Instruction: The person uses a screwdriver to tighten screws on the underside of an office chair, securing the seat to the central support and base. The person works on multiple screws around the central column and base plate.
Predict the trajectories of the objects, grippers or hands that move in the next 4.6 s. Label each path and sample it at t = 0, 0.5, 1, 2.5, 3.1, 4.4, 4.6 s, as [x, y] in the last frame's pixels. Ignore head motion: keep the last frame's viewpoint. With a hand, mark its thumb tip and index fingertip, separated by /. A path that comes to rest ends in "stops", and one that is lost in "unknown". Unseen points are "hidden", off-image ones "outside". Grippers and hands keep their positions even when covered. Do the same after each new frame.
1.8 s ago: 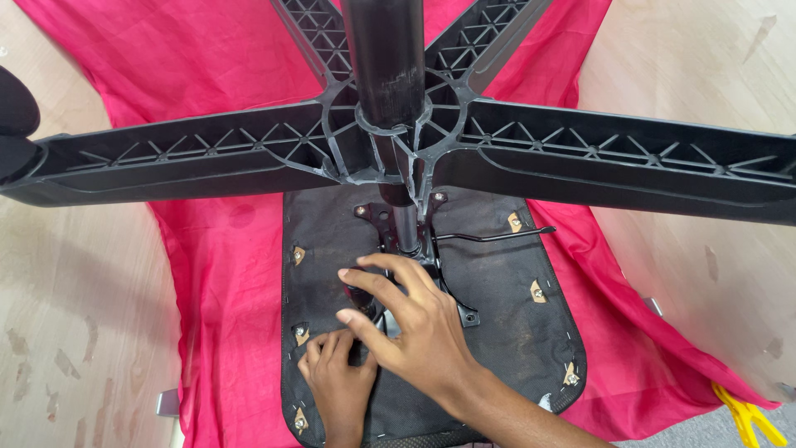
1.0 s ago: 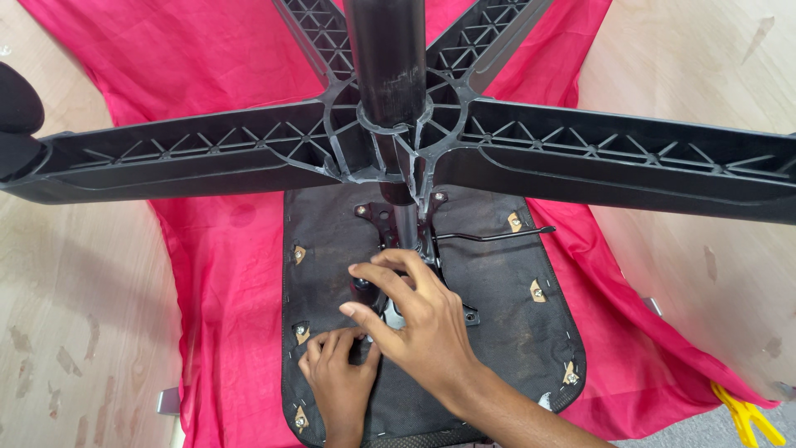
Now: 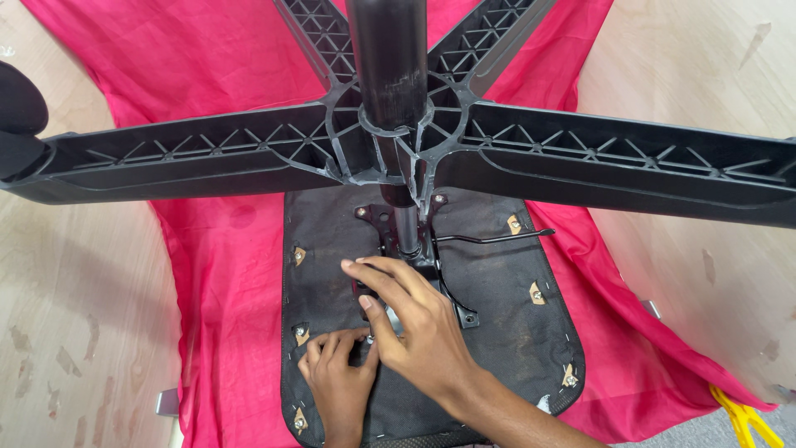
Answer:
black-handled screwdriver: [362, 289] [388, 283] [438, 255] [502, 209] [482, 195] [468, 190] [467, 190]
small metal screw: [369, 340] [372, 334] hidden hidden [413, 363] stops
left hand: [376, 344]/[364, 334] [369, 336]/[363, 331] [407, 359]/[408, 344] [418, 355]/[381, 306] [423, 327]/[376, 272] stops
right hand: [362, 300]/[349, 271] [379, 293]/[376, 263] [427, 264]/[433, 229] [503, 204]/[523, 194] [476, 179]/[478, 178] [484, 183]/[477, 182] [473, 179]/[472, 180]

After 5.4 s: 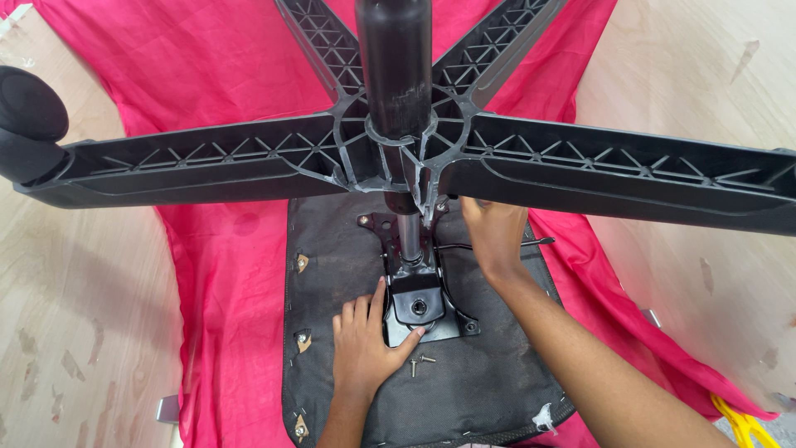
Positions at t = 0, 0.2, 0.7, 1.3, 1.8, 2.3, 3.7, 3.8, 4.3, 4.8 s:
right hand: [465, 187]/[471, 189] [469, 187]/[469, 183] [483, 190]/[484, 192] [494, 189]/[494, 192] [489, 191]/[492, 202] [491, 188]/[494, 195] [492, 188]/[487, 183] [488, 185]/[485, 191] [490, 183]/[491, 188] [482, 186]/[481, 191]

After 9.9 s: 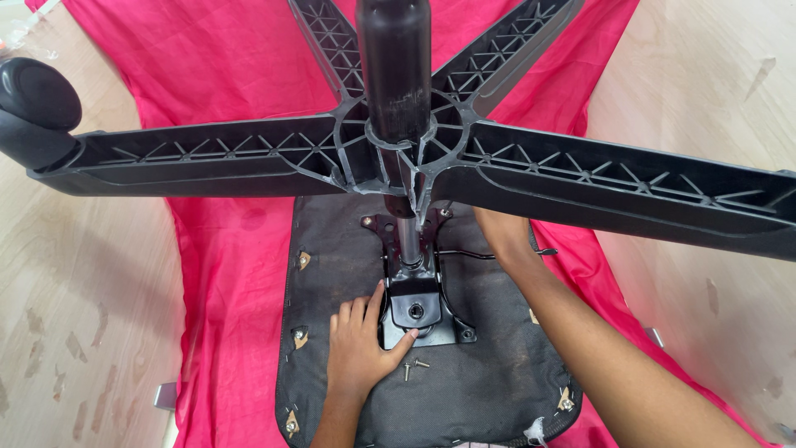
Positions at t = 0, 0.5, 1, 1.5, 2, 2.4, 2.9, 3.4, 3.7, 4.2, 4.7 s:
black-handled screwdriver: hidden hidden hidden [475, 207] [469, 203] [482, 214] [446, 268] [422, 293] stops
left hand: [415, 332]/[379, 281] [415, 333]/[379, 280] [416, 333]/[379, 281] [415, 333]/[378, 282] [414, 332]/[378, 281] [414, 331]/[377, 279] [404, 323]/[380, 299] [396, 318]/[383, 301] [386, 316]/[382, 302] stops
right hand: [475, 189]/[477, 194] [481, 193]/[483, 198] [481, 199]/[487, 214] [489, 198]/[491, 205] [493, 199]/[492, 204] [542, 189]/[549, 183] [476, 235]/[479, 234] [438, 267]/[446, 269] [451, 233]/[456, 233] [443, 217]/[441, 202] [441, 212]/[449, 212]

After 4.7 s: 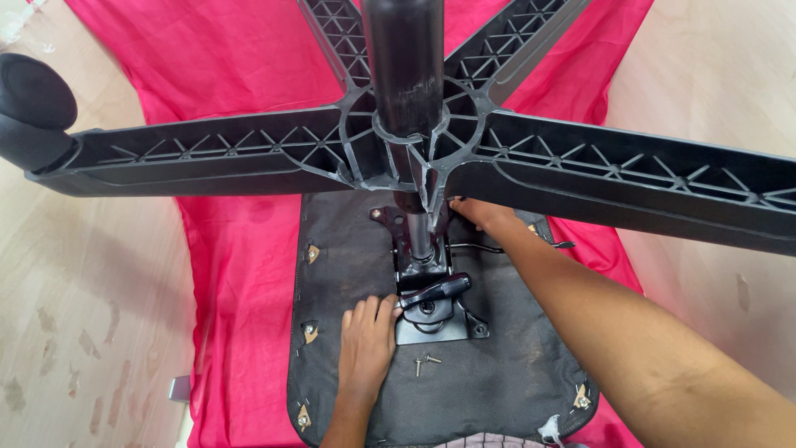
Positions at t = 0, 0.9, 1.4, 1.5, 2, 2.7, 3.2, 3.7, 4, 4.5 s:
right hand: [451, 203]/[460, 203] [449, 200]/[447, 195] [441, 199]/[439, 193] [441, 200]/[440, 193] [441, 202]/[440, 198] [431, 208]/[434, 200] [416, 197]/[421, 186] [449, 200]/[455, 195] [473, 279]/[475, 282] [449, 357]/[447, 353]

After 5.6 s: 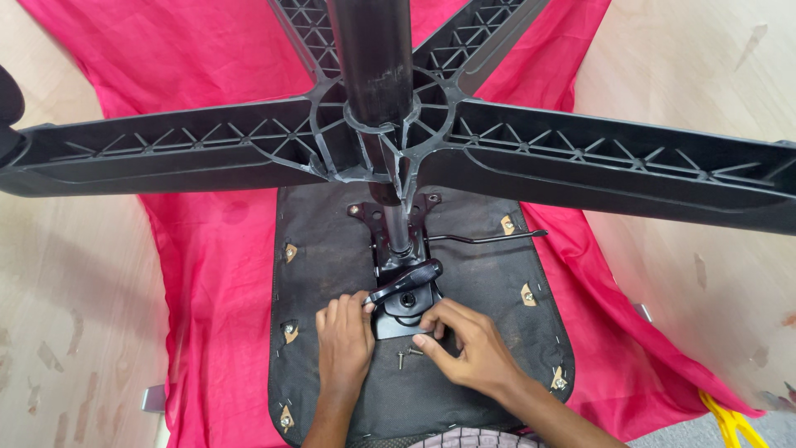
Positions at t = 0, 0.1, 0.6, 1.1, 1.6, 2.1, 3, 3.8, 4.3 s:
black-handled screwdriver: [402, 283] [401, 283] [380, 288] [357, 302] [292, 268] [286, 219] [305, 196] [318, 190] [319, 192]
left hand: [370, 304]/[366, 295] [368, 305]/[365, 296] [361, 312]/[354, 297] [356, 311]/[336, 289] [303, 266]/[278, 265] [292, 211]/[256, 214] [315, 189]/[277, 172] [311, 174]/[308, 184] [315, 174]/[319, 175]
right hand: [417, 342]/[424, 329] [408, 335]/[417, 307] [358, 326]/[370, 310] [366, 316]/[368, 284] [409, 323]/[405, 312] [453, 319]/[458, 306] [457, 313]/[460, 303] [455, 312]/[459, 302] [444, 318]/[454, 291]

